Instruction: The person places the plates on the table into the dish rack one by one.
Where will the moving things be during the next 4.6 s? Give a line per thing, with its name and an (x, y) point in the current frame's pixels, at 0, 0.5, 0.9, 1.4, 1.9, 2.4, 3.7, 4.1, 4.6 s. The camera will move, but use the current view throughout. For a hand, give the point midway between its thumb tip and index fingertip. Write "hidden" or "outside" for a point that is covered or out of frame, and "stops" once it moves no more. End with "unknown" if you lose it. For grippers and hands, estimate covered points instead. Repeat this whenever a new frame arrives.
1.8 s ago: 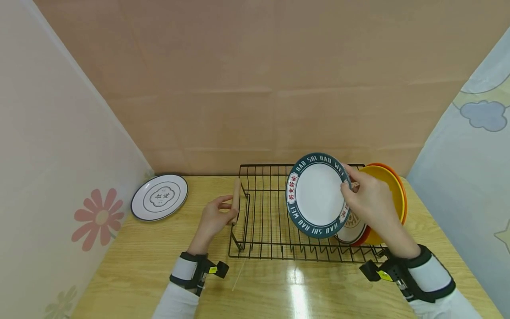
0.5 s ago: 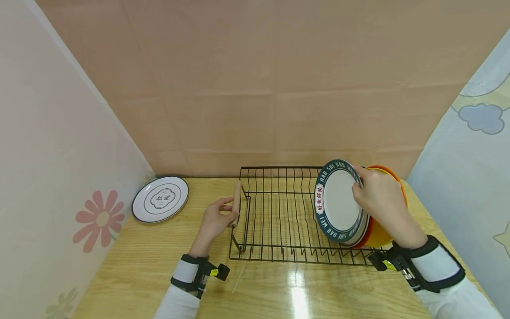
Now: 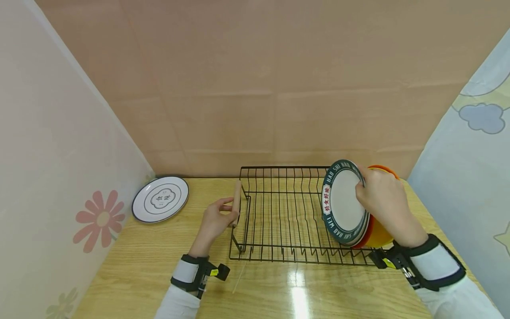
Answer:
right hand: (367, 174) (366, 175) (363, 179) (360, 181) (357, 182) (357, 183) (355, 182) (357, 184) (361, 198)

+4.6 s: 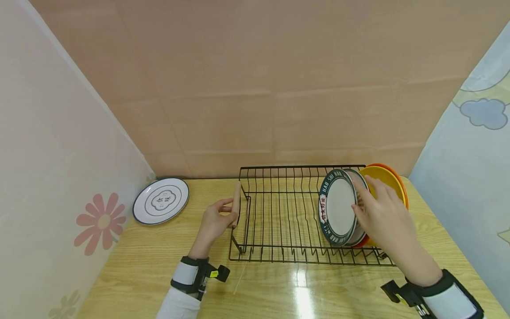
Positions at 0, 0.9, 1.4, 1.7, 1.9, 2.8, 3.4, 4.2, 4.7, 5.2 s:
left hand: (238, 208) (238, 208) (238, 208) (237, 208) (238, 208) (238, 208) (236, 207) (203, 207) (185, 211) (178, 212)
right hand: (361, 196) (414, 223) (422, 232) (415, 231) (415, 232) (412, 236) stops

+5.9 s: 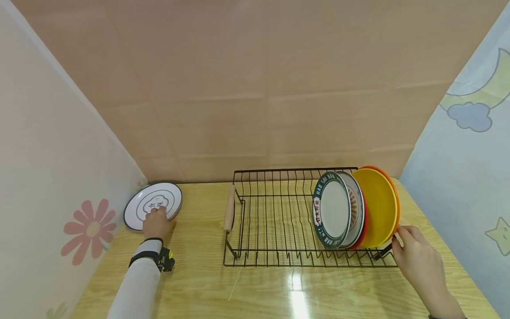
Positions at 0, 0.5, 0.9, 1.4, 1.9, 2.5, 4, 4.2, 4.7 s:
white plate with thin blue rim and central characters: (153, 206) (153, 206) (153, 206) (152, 206) (151, 204) (151, 204) (175, 193) (181, 192) (191, 190)
left hand: (169, 217) (169, 217) (169, 218) (165, 217) (162, 215) (158, 216) (177, 211) (183, 211) (194, 212)
right hand: (403, 237) (402, 237) (402, 237) (402, 237) (402, 237) (402, 237) (405, 235) (408, 233) (419, 228)

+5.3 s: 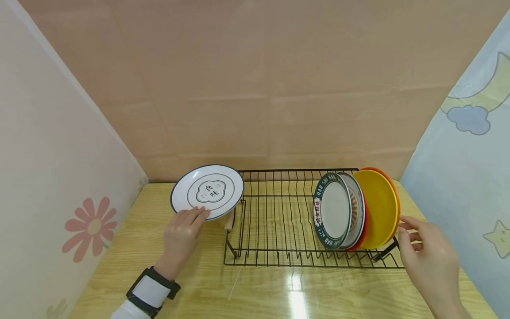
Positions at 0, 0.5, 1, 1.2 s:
white plate with thin blue rim and central characters: (207, 192) (220, 196) (234, 201) (240, 203)
left hand: (206, 215) (217, 220) (230, 226) (236, 229)
right hand: (410, 227) (381, 223) (341, 221) (329, 219)

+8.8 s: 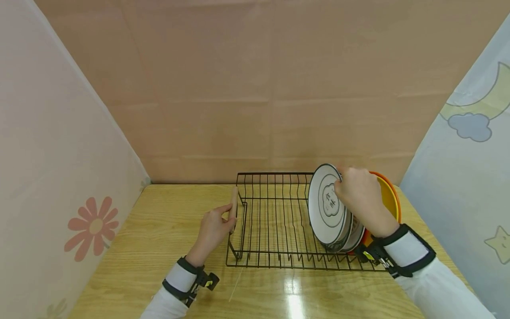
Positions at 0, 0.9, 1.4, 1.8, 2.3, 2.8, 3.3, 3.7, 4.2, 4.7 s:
white plate with thin blue rim and central characters: (328, 204) (329, 208) (326, 210) stops
right hand: (344, 176) (346, 185) (340, 182) (339, 186) (340, 189) (337, 185) (335, 185) (334, 185) (338, 185) (343, 189)

